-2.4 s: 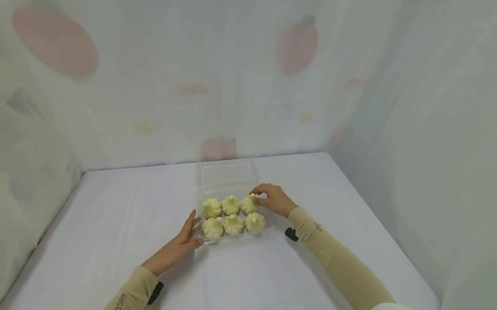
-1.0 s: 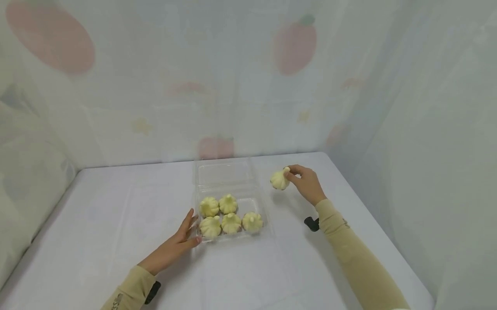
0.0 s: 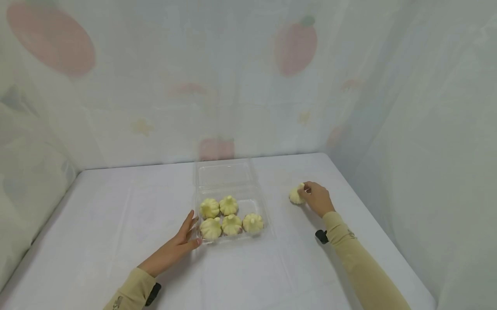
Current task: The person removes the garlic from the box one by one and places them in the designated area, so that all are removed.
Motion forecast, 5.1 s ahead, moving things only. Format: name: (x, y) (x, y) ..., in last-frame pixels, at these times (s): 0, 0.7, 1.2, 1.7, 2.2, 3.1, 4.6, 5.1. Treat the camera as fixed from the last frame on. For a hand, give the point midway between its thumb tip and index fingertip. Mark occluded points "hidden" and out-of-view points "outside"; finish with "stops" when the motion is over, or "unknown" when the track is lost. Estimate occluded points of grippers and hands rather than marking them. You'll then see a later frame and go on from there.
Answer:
garlic bulb: (253, 224) (253, 224) (253, 224) (253, 224) (253, 224) (250, 225) (305, 201) (310, 209)
right hand: (296, 189) (296, 187) (290, 181) (262, 200) (251, 214) (243, 222) (305, 192) (309, 199)

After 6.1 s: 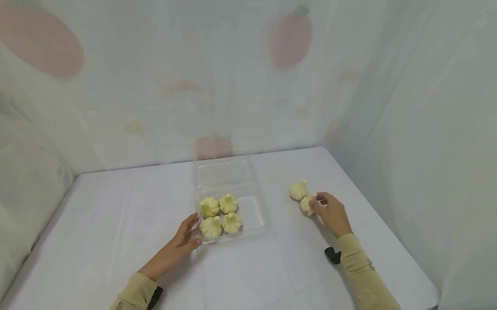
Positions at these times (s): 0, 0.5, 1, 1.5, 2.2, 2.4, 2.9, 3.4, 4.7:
right hand: (308, 199) (309, 199) (308, 193) (294, 191) (258, 202) (248, 207) (232, 216) (224, 219) (229, 211)

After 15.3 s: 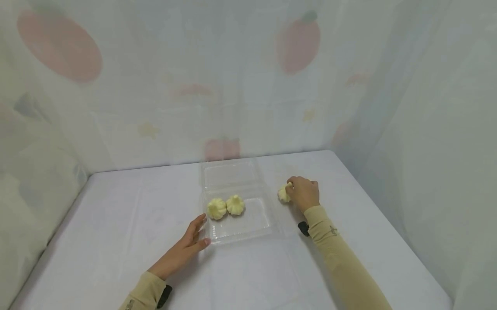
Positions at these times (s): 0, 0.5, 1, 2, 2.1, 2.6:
right hand: (283, 185) (283, 186) (283, 187) (274, 175) (270, 176) (253, 179)

